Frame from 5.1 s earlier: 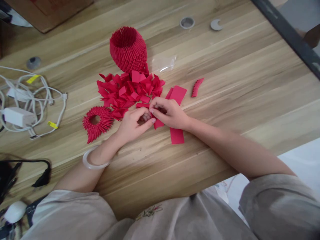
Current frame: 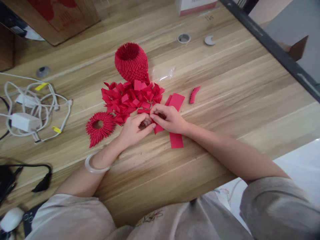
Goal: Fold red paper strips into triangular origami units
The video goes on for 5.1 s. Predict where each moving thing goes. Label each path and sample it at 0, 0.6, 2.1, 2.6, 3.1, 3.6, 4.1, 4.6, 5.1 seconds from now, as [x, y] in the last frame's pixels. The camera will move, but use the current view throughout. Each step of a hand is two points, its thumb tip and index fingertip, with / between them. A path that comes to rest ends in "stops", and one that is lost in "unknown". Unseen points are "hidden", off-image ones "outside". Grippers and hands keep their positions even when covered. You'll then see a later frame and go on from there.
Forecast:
left hand: [155, 125]/[150, 125] [155, 125]/[150, 125] [153, 121]/[151, 121] [147, 113]/[144, 110] [147, 114]/[145, 110] [146, 114]/[144, 111] [150, 119]/[149, 117] [148, 115]/[141, 112] [152, 121]/[150, 122]
right hand: [152, 118]/[153, 119] [152, 117]/[153, 119] [152, 116]/[153, 116] [153, 114]/[152, 111] [153, 114]/[152, 112] [152, 115]/[152, 112] [152, 116]/[151, 116] [152, 116]/[151, 110] [151, 118]/[151, 117]

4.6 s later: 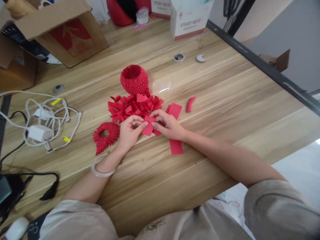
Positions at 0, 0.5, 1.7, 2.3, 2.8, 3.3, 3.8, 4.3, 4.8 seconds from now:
red paper strip: [149, 126] [154, 131] [153, 130] stops
left hand: [150, 123]/[143, 121] [153, 129]/[152, 130] [159, 136]/[150, 132] stops
right hand: [153, 124]/[152, 119] [152, 127]/[152, 126] stops

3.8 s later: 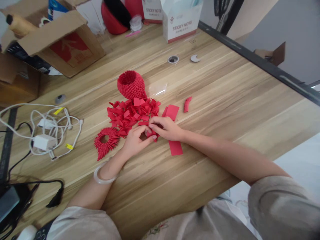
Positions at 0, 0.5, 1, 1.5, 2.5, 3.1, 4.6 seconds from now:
left hand: [156, 136]/[150, 136] [156, 136]/[149, 136] [156, 137]/[150, 136] [156, 137]/[150, 136] [156, 137]/[150, 136] [156, 136]/[150, 136] [149, 132]/[147, 137]

